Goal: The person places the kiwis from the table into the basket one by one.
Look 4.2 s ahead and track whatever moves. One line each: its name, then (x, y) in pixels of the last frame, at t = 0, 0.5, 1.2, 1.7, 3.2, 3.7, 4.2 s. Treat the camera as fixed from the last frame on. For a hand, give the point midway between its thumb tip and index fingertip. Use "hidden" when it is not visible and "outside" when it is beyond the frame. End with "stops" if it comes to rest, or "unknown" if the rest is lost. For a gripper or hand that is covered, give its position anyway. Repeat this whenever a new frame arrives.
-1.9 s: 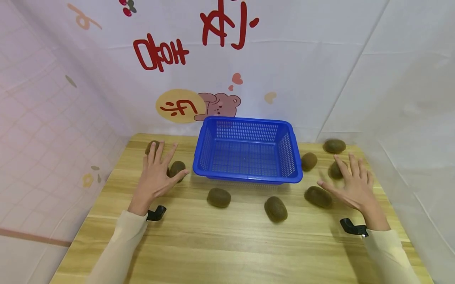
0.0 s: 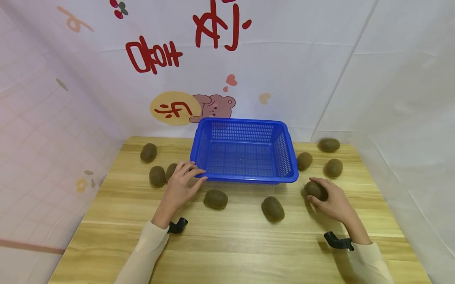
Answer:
brown kiwi: (316, 191) (325, 176) (318, 156) (303, 147) (269, 168) stops
right hand: (311, 189) (320, 173) (313, 154) (298, 144) (282, 147) (300, 146) (318, 146)

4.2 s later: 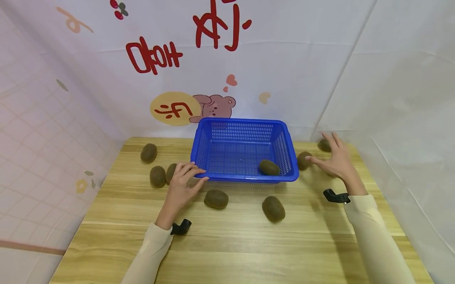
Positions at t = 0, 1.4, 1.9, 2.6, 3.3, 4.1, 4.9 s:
brown kiwi: hidden (333, 166) (330, 160) (322, 150) (306, 143) (288, 139) (241, 152)
right hand: (317, 145) (333, 162) (330, 155) (320, 147) (304, 139) (284, 137) (282, 134)

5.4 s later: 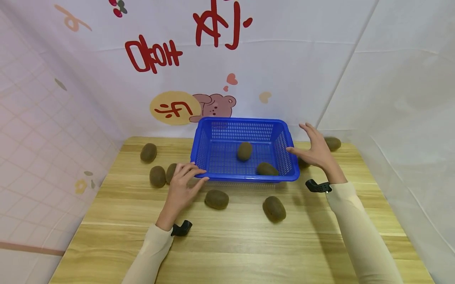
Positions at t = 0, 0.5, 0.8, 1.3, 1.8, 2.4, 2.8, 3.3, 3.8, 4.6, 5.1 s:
brown kiwi: (304, 163) (304, 163) (304, 163) (304, 160) (306, 156) (311, 147) (310, 142) (298, 138) (286, 141) (251, 156) (251, 156)
right hand: (296, 136) (308, 140) (308, 146) (304, 158) (306, 154) (312, 144) (310, 139) (297, 137) (285, 140) (283, 138) (296, 134)

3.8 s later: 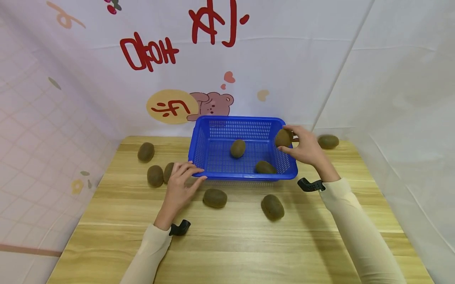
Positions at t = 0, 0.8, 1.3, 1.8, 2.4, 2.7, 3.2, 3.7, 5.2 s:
brown kiwi: (284, 139) (249, 154) stops
right hand: (282, 138) (280, 137) (294, 132) (310, 130) (328, 129) (333, 131) (331, 136) (331, 138) (329, 131)

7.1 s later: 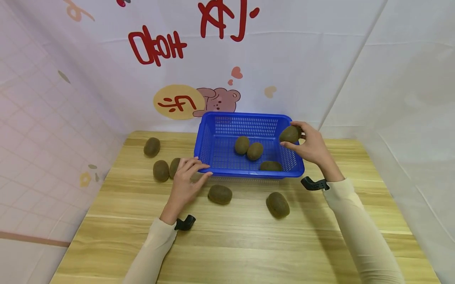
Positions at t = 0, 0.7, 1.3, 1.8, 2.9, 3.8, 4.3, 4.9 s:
brown kiwi: (290, 136) (220, 163) stops
brown kiwi: (278, 204) (278, 204) (278, 204) (278, 204) (277, 205) (277, 201) (274, 187) (266, 161)
right hand: (288, 133) (293, 136) (294, 155) (300, 168) (278, 202) (274, 201) (271, 188) (264, 163)

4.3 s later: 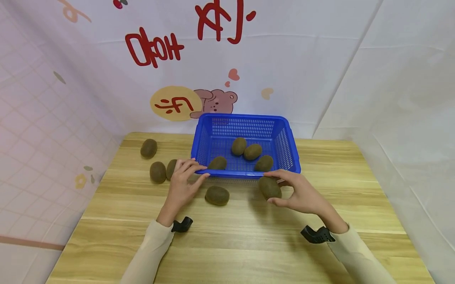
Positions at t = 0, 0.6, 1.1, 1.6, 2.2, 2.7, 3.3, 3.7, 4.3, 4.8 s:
brown kiwi: (270, 188) (263, 163) (258, 152) (240, 166) stops
left hand: (208, 174) (207, 174) (207, 174) (208, 174) (207, 174) (207, 174) (207, 173) (201, 171) (204, 183) (218, 195)
right hand: (267, 189) (261, 164) (256, 151) (261, 150) (269, 166) (277, 177) stops

